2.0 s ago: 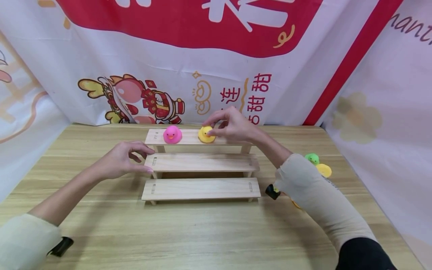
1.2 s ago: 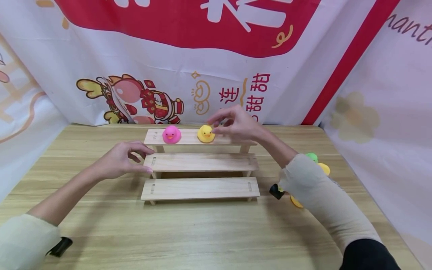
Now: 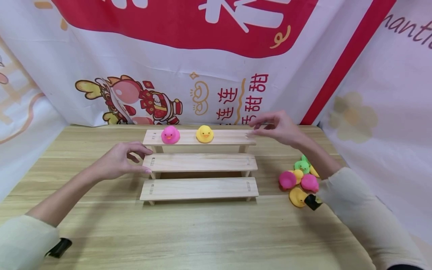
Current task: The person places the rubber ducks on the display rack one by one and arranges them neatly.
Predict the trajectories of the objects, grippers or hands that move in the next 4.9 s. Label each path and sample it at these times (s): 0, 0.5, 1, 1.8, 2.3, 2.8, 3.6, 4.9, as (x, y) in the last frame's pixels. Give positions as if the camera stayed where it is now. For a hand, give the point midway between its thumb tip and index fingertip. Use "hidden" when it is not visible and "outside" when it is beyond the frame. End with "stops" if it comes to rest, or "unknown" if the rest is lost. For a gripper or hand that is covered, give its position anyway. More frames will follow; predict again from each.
green rubber duck: (305, 158) (305, 158) (305, 158) (305, 158) (305, 158) (307, 158) (306, 156) (283, 147)
right hand: (248, 130) (261, 136) (274, 141) (289, 151) (300, 152) (301, 154) (300, 153) (279, 144)

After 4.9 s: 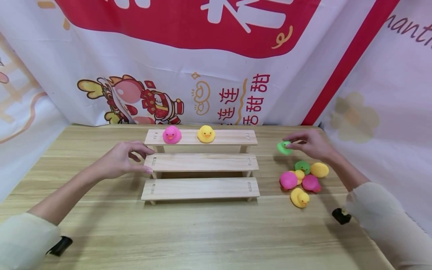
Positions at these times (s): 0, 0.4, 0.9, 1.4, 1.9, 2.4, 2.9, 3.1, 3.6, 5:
green rubber duck: (285, 148) (281, 145) (271, 132) (244, 131) (237, 134) stops
right hand: (281, 144) (276, 142) (268, 128) (241, 127) (233, 130) (238, 127) (259, 134) (268, 139) (284, 151) (295, 166)

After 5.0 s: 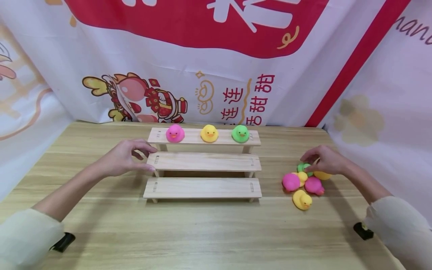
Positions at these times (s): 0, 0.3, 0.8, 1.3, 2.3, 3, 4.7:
green rubber duck: (304, 168) (301, 165) (290, 157) (283, 155) (265, 160) (237, 162) (177, 161)
right hand: (298, 167) (296, 163) (287, 155) (281, 154) (262, 157) (234, 159) (169, 159)

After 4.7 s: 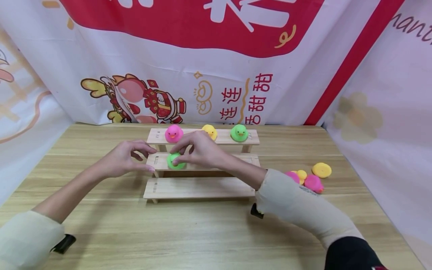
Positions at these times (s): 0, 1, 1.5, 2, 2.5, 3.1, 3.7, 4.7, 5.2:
yellow rubber duck: (321, 170) (321, 170) (321, 170) (321, 170) (321, 170) (321, 170) (320, 171) (303, 164) (291, 152)
right hand: (168, 159) (170, 155) (202, 153) (246, 157) (284, 159) (311, 161) (312, 168) (301, 160) (287, 149)

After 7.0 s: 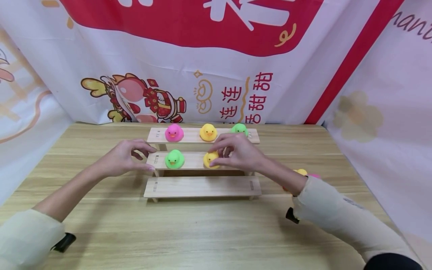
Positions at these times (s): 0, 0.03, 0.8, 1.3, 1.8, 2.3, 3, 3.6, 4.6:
yellow rubber duck: (301, 173) (301, 173) (301, 173) (301, 173) (301, 173) (301, 173) (302, 175) (295, 168) (293, 167)
right hand: (206, 160) (205, 160) (201, 159) (210, 155) (239, 154) (275, 157) (297, 174) (293, 169) (290, 168)

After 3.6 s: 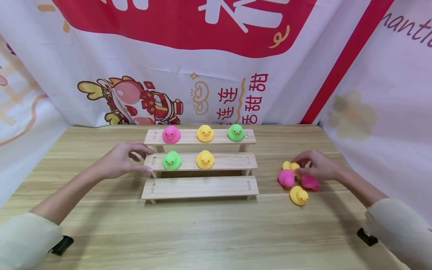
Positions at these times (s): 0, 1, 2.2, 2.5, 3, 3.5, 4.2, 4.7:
yellow rubber duck: (291, 167) (289, 166) (271, 154) (265, 155) (257, 156) (243, 157) (237, 158) (237, 158)
right hand: (289, 168) (287, 168) (269, 155) (264, 155) (254, 155) (241, 156) (234, 157) (240, 155)

